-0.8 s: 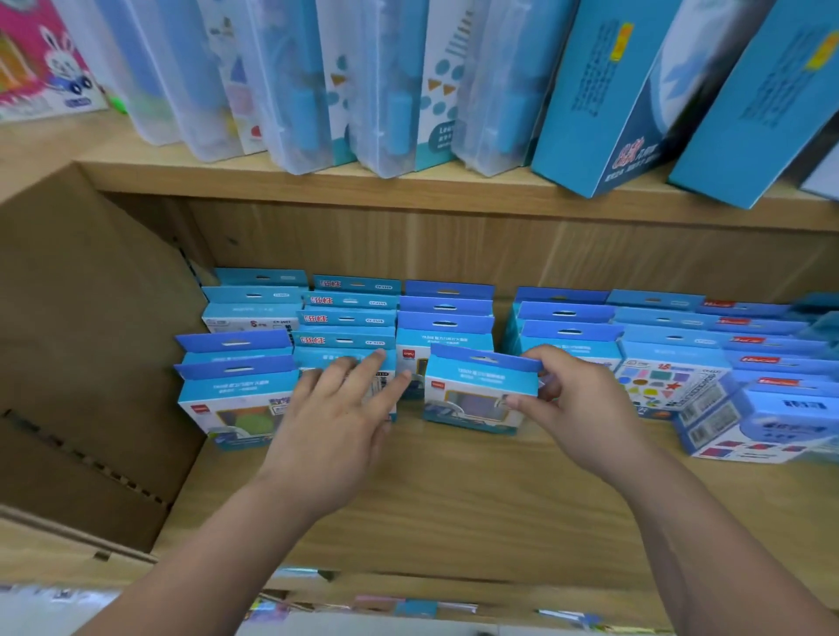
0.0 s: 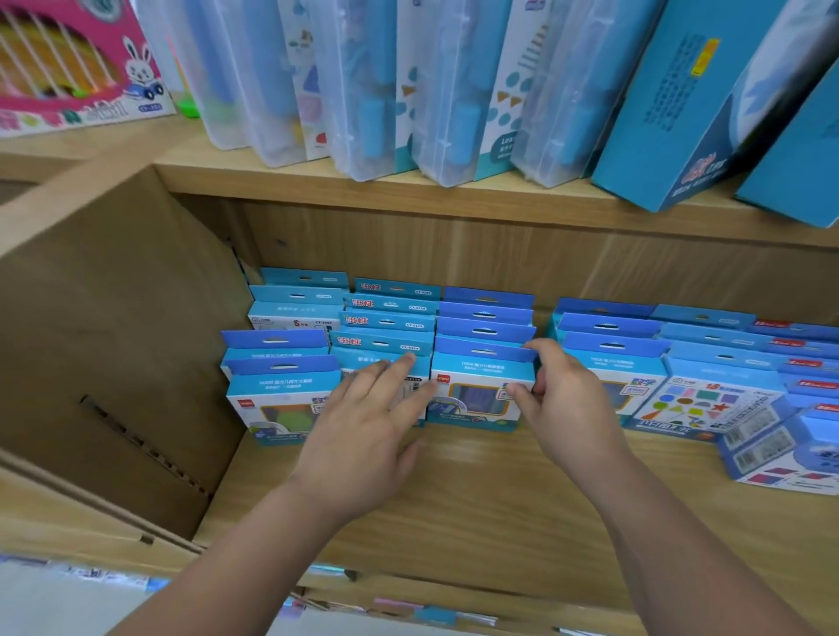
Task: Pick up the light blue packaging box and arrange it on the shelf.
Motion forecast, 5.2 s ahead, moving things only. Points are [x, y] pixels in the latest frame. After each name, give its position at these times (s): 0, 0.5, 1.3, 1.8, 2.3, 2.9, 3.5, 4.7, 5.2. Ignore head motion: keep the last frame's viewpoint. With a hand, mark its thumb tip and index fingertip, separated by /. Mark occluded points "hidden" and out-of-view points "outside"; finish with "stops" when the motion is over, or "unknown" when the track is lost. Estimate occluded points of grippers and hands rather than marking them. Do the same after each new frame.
light blue box with blue window picture: [480, 386] [477, 379] [477, 379] [477, 379] [477, 379] [477, 379] [477, 379] [604, 400] [605, 398]
light blue box with green window picture: [283, 401] [294, 407] [403, 462] [504, 444] [498, 446] [482, 455] stops
light blue box with green window picture: [275, 346] [275, 346] [275, 346] [305, 358] [299, 389] [361, 464] [361, 434] [338, 430] [338, 430]
left hand: [420, 447]/[425, 384] [288, 411]/[274, 360] [395, 496]/[398, 442] [317, 376]/[298, 318] [280, 414]/[278, 367] [369, 471]/[370, 419] [447, 455]/[437, 386] [604, 390]/[588, 332] [595, 383]/[584, 338]
right hand: [512, 382]/[527, 343] [430, 400]/[448, 356] [411, 480]/[425, 441] [530, 453]/[542, 428] [520, 456]/[533, 429] [508, 471]/[522, 447] [522, 355]/[529, 321] [662, 379]/[663, 366] [645, 398]/[667, 354]

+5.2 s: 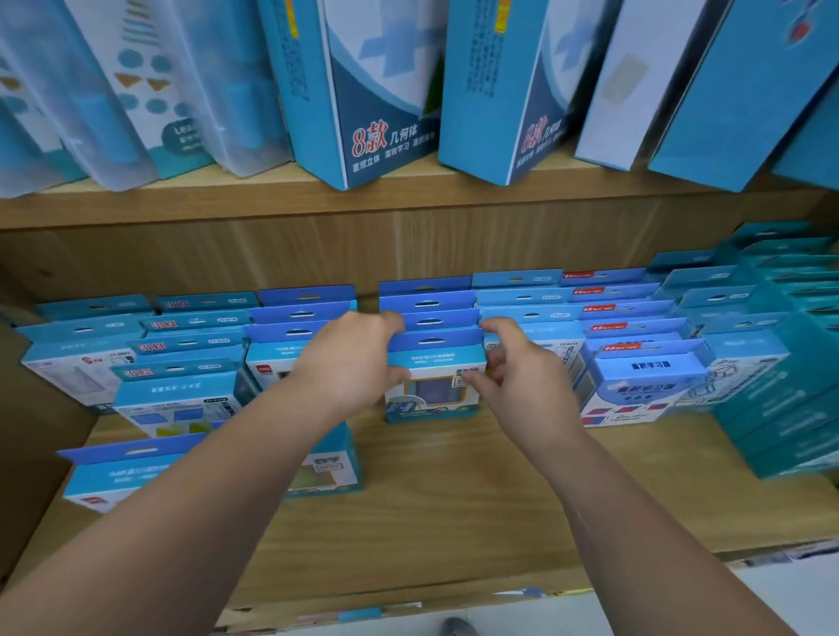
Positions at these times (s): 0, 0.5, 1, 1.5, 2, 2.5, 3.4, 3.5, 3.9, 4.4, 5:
light blue box with blue window picture: [435, 376] [418, 378] stops
light blue box with green window picture: [323, 462] [323, 462] [311, 444] [321, 402] [304, 391] [302, 352] stops
light blue box with green window picture: [125, 475] [125, 475] [160, 485] [156, 491] [145, 491] [252, 489] [308, 408] [310, 407] [309, 408] stops
left hand: [411, 365]/[401, 320] [241, 376]/[235, 363] [149, 499]/[136, 433] [125, 508]/[123, 437] [107, 506]/[88, 449] [205, 502]/[191, 453] [166, 408]/[142, 372] [166, 405]/[148, 377] [166, 400]/[145, 376] [85, 381]/[69, 341] [91, 395]/[90, 356]
right hand: [466, 369]/[481, 323] [377, 421]/[389, 372] [327, 447]/[329, 410] [333, 399]/[348, 357] [317, 385]/[332, 328] [292, 505]/[300, 463] [329, 422]/[349, 399] [323, 424]/[349, 399] [320, 411]/[351, 419] [314, 398]/[350, 358] [400, 399]/[467, 373]

